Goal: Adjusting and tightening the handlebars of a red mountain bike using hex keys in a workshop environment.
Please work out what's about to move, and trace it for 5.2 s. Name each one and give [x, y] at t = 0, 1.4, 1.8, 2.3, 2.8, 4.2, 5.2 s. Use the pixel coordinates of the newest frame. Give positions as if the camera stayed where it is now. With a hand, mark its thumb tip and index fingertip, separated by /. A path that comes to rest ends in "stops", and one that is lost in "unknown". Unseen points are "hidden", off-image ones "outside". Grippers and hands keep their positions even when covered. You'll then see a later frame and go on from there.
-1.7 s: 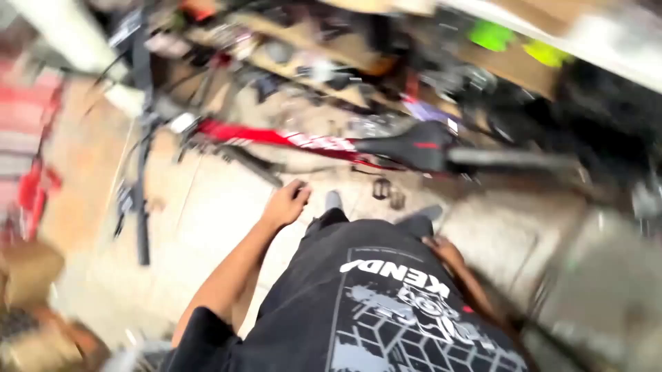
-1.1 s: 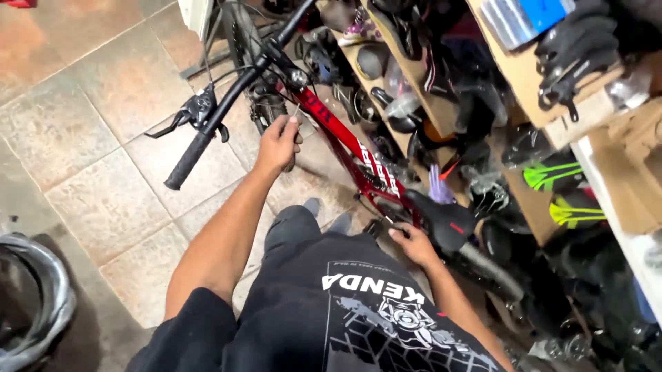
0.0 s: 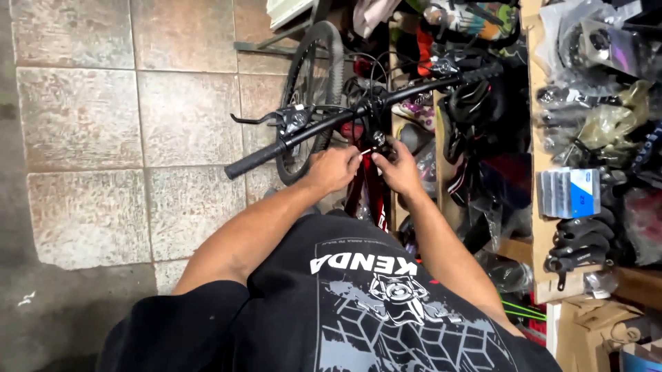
red mountain bike: [370, 181] [349, 149] stops
folding hex key set: [358, 155] [302, 195] [280, 188] [219, 237] [209, 265] [248, 271] [206, 295]
left hand: [357, 155]/[354, 162] [296, 180]/[304, 183] [266, 178]/[274, 171] [195, 223]/[218, 224] [208, 260]/[201, 235] [234, 262]/[218, 253] [208, 282]/[197, 262]
right hand: [373, 155]/[386, 138] [303, 222]/[282, 168] [281, 201]/[268, 159] [225, 245]/[222, 228] [212, 256]/[208, 240] [264, 290]/[241, 258] [190, 279]/[191, 267]

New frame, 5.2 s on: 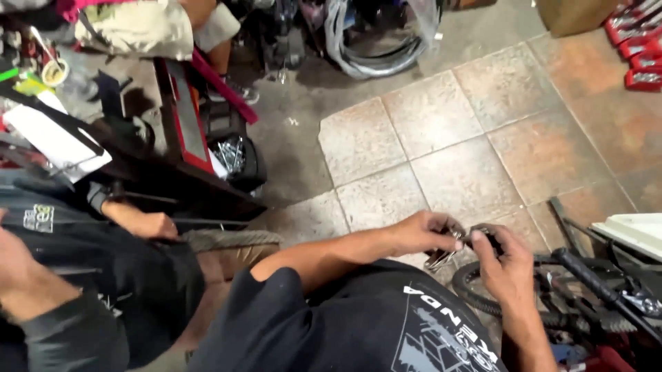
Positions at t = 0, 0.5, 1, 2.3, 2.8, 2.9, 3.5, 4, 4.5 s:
red mountain bike: [590, 325] [590, 325] [590, 325] [590, 325] [590, 325] [590, 325] outside outside outside
folding hex key set: [447, 248] [429, 247] [454, 239] outside [604, 368] [598, 361] [572, 306] [512, 145] [555, 133]
left hand: [462, 247]/[463, 233] [439, 242]/[446, 243] [465, 217]/[459, 231] outside outside/[595, 366] [598, 370]/[594, 364] [581, 330]/[586, 323] [516, 159]/[509, 159] [557, 141]/[550, 143]
right hand: [473, 234]/[476, 232] [457, 245]/[453, 245] [462, 243]/[454, 244] outside outside outside outside outside outside

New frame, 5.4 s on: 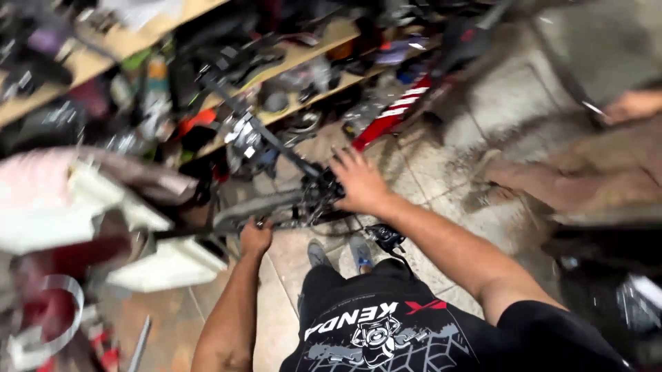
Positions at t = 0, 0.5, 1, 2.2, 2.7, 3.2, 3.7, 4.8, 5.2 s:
red mountain bike: [385, 122] [385, 129] [395, 144] [442, 159] [423, 139] [404, 133] [411, 134] [401, 110] [416, 115]
folding hex key set: [259, 222] hidden hidden [358, 220] [291, 187] [342, 150] [361, 117] [326, 100] [358, 116]
right hand: [336, 207]/[327, 159] [338, 214]/[353, 170] [363, 231]/[376, 191] [405, 253]/[419, 214] [383, 229]/[407, 193] [366, 213]/[392, 184] [371, 221]/[401, 187] [372, 158]/[382, 166] [384, 157]/[397, 165]

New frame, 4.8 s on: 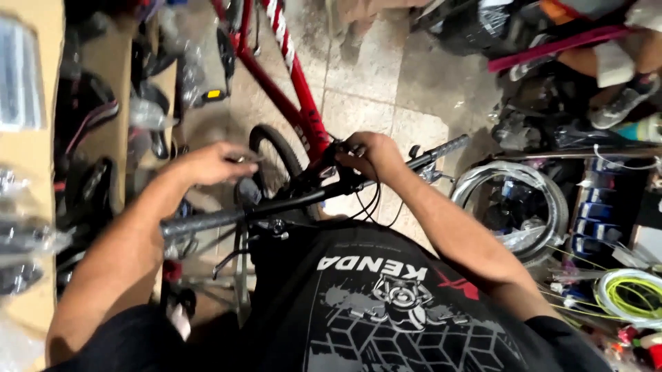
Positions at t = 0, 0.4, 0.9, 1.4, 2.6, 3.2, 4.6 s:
red mountain bike: [300, 88] [318, 79] [326, 75] [330, 80] [310, 82] [303, 80] [311, 75]
folding hex key set: [242, 160] [267, 130] [313, 127] [321, 133] [303, 141] [304, 143] [289, 116]
left hand: [254, 166]/[259, 160] [273, 136]/[270, 144] [313, 137]/[312, 136] [331, 139]/[325, 128] [310, 145]/[310, 142] [306, 145]/[305, 145] [297, 117]/[299, 112]
right hand: [336, 157]/[344, 150] [340, 145]/[347, 134] [352, 144]/[356, 135] [347, 142]/[344, 126] [331, 152]/[332, 125] [327, 151]/[328, 124] [316, 144]/[314, 119]

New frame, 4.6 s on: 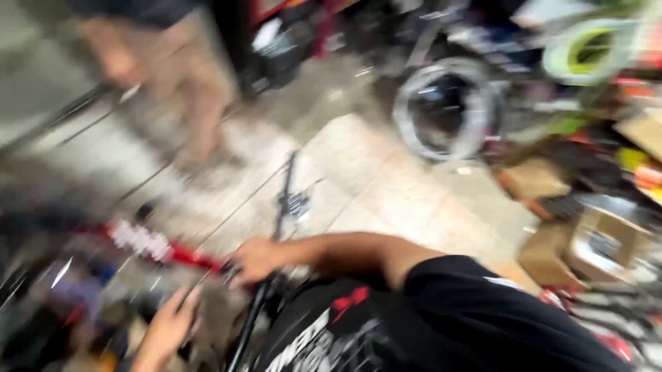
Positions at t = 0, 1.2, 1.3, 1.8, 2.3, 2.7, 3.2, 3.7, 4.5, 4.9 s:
folding hex key set: [192, 295] [226, 269] [223, 266] [220, 272] [219, 269] [215, 272] [212, 276] [212, 271] [218, 271] [223, 273]
left hand: [196, 291]/[201, 281] [218, 281]/[217, 282] [216, 287]/[216, 285] [229, 275]/[217, 275] [240, 268]/[227, 272] [226, 270]/[223, 267] [205, 279]/[205, 278] [218, 283]/[215, 270] [213, 286]/[224, 283] [220, 289]/[210, 288]
right hand: [232, 285]/[221, 267] [243, 272]/[240, 272] [242, 270]/[238, 271] [233, 280]/[232, 279] [236, 285]/[232, 281] [232, 295]/[232, 282] [236, 286]/[234, 283] [239, 275]/[237, 273] [238, 279]/[240, 276] [241, 281]/[248, 279]

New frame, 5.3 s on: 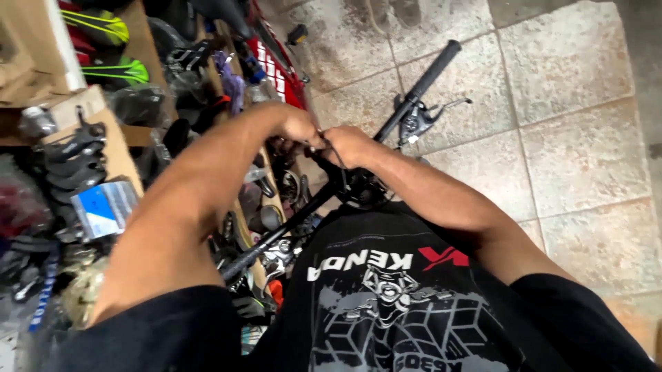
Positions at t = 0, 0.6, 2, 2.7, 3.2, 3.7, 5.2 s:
red mountain bike: [290, 93] [298, 99] [357, 99] [354, 116] [363, 111] [372, 114] [375, 115]
folding hex key set: [314, 143] [326, 138] [405, 143] [377, 152] [370, 151] [380, 147] [373, 142]
left hand: [321, 148]/[303, 148] [333, 137]/[319, 141] [393, 126]/[394, 130] [378, 162]/[367, 155] [372, 159]/[363, 155] [376, 152]/[368, 152] [378, 151]/[365, 148]
right hand: [323, 154]/[332, 157] [328, 149]/[335, 147] [398, 166]/[404, 157] [384, 166]/[391, 156] [389, 162]/[389, 155] [398, 159]/[393, 155] [397, 157]/[399, 158]

